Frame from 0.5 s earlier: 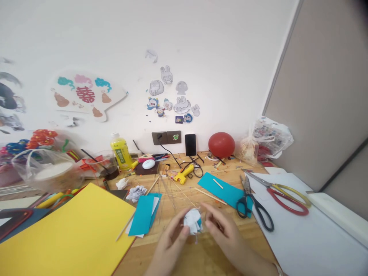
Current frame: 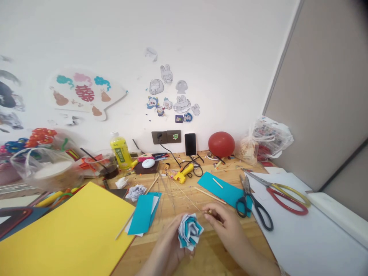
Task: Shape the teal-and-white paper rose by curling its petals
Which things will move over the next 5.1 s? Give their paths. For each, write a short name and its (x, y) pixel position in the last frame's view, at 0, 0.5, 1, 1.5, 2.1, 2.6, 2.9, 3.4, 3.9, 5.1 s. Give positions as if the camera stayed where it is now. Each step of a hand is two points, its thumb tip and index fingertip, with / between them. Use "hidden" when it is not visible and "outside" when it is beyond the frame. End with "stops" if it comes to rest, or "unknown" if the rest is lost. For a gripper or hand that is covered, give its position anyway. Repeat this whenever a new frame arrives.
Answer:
teal-and-white paper rose: (190, 232) (194, 238) (196, 241) (196, 241) (196, 241) (197, 241) (196, 246) (195, 250) stops
thin wooden curling stick: (205, 212) (204, 222) (203, 224) (204, 221) (205, 217) (207, 222) (205, 224) (201, 231) hidden (207, 217)
left hand: (186, 216)/(193, 219) (189, 221)/(196, 225) (190, 224)/(196, 228) (189, 224)/(197, 226) (191, 222)/(195, 231) (194, 225)/(201, 226) (194, 224)/(201, 234) (195, 227)/(200, 243) (195, 229)/(202, 239) (192, 227)/(198, 244)
right hand: (206, 213)/(202, 213) (200, 223)/(197, 225) (200, 223)/(199, 230) (201, 222)/(203, 233) (206, 218)/(203, 223) (204, 224)/(202, 227) (202, 227)/(202, 227) (200, 232)/(200, 237) (198, 233)/(198, 241) (207, 218)/(202, 213)

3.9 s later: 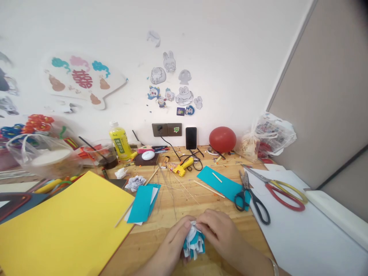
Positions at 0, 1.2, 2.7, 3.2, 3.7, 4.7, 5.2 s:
thin wooden curling stick: hidden (205, 209) hidden (198, 230) (200, 227) (204, 223) (196, 224)
left hand: (194, 220)/(200, 230) (191, 218)/(195, 234) (188, 215)/(193, 233) (187, 213)/(193, 230) (186, 215)/(195, 222) (190, 218)/(201, 227) (193, 219)/(199, 227)
right hand: (196, 224)/(196, 232) (205, 210)/(200, 205) (198, 230)/(191, 230) (197, 228)/(197, 235) (200, 221)/(199, 230) (194, 226)/(194, 226) (200, 225)/(194, 228)

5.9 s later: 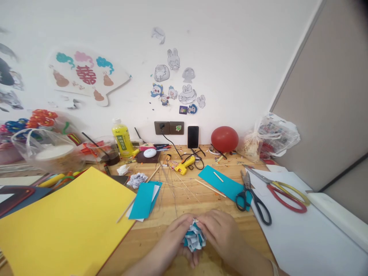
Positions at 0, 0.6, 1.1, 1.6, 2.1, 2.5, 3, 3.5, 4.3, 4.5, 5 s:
teal-and-white paper rose: (194, 236) (196, 237) (194, 237) (195, 237) (196, 225) (196, 224) (197, 227) (197, 226) (198, 227) (197, 227) (196, 241)
thin wooden curling stick: hidden hidden (207, 212) (206, 220) (213, 214) (213, 215) (208, 215) hidden hidden hidden (206, 221)
left hand: (195, 218)/(199, 228) (196, 219)/(200, 227) (193, 220)/(203, 220) (193, 213)/(203, 221) (192, 212)/(200, 213) (194, 213)/(200, 214) (194, 215)/(201, 217) (195, 215)/(200, 214) (196, 216)/(202, 217) (195, 215)/(202, 218) (198, 217)/(198, 231)
right hand: (200, 222)/(197, 226) (201, 220)/(200, 225) (208, 212)/(203, 212) (201, 222)/(199, 224) (205, 210)/(201, 214) (205, 210)/(200, 207) (204, 214)/(200, 218) (203, 210)/(202, 220) (205, 210)/(207, 222) (205, 210)/(204, 216) (197, 224)/(198, 226)

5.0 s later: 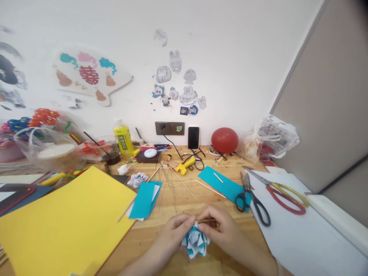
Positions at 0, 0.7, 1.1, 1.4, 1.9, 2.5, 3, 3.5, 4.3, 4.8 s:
teal-and-white paper rose: (195, 241) (196, 227) (196, 227) (196, 228) (197, 225) (194, 225) (194, 226) (195, 228) stops
left hand: (198, 217)/(198, 232) (204, 240)/(203, 217) (206, 240)/(202, 218) (205, 238)/(203, 220) (206, 251)/(202, 212) (199, 241)/(199, 215) (196, 235)/(200, 215) (194, 236)/(202, 216) stops
right hand: (197, 224)/(197, 226) (202, 215)/(196, 219) (199, 216)/(198, 222) (200, 215)/(200, 223) (203, 209)/(201, 214) (204, 216)/(199, 218) (201, 218)/(201, 221) (200, 219)/(199, 225) (198, 224)/(200, 231) (199, 218)/(199, 225)

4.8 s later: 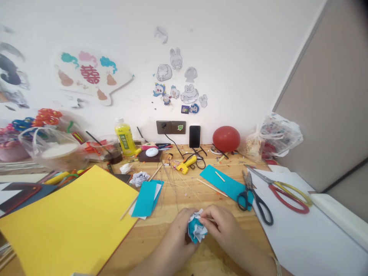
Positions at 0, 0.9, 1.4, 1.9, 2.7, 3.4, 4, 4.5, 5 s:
teal-and-white paper rose: (197, 228) (198, 223) (198, 224) (196, 221) (196, 225) (196, 227) (197, 228) (198, 237) (196, 232)
thin wooden curling stick: (207, 219) (208, 215) (208, 210) (208, 205) (202, 217) (206, 211) (210, 206) (205, 224) (204, 224)
left hand: (197, 236)/(204, 216) (200, 237)/(202, 215) (200, 238)/(201, 215) (199, 235)/(200, 213) (198, 237)/(201, 214) (195, 239)/(200, 215) (201, 245)/(197, 215) (196, 244)/(207, 226) (199, 246)/(205, 223)
right hand: (201, 217)/(201, 224) (201, 213)/(201, 215) (199, 214)/(200, 218) (204, 207)/(203, 209) (200, 218)/(200, 224) (199, 220)/(201, 225) (208, 206)/(208, 207) (200, 230)/(198, 229) (201, 226)/(202, 230)

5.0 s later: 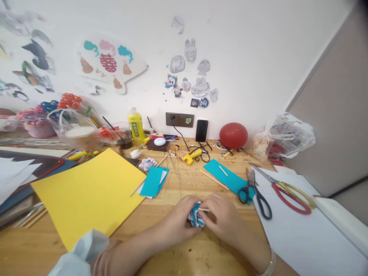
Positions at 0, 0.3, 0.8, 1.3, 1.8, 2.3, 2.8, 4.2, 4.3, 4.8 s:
thin wooden curling stick: (204, 209) (204, 211) (206, 210) (208, 209) (211, 209) (204, 209) (205, 208) (212, 210) stops
left hand: (198, 228)/(205, 209) (199, 228)/(206, 207) (199, 226)/(204, 202) (198, 226)/(203, 202) (197, 227)/(206, 207) (191, 219)/(200, 203) (194, 219)/(202, 206) (194, 228)/(203, 212) stops

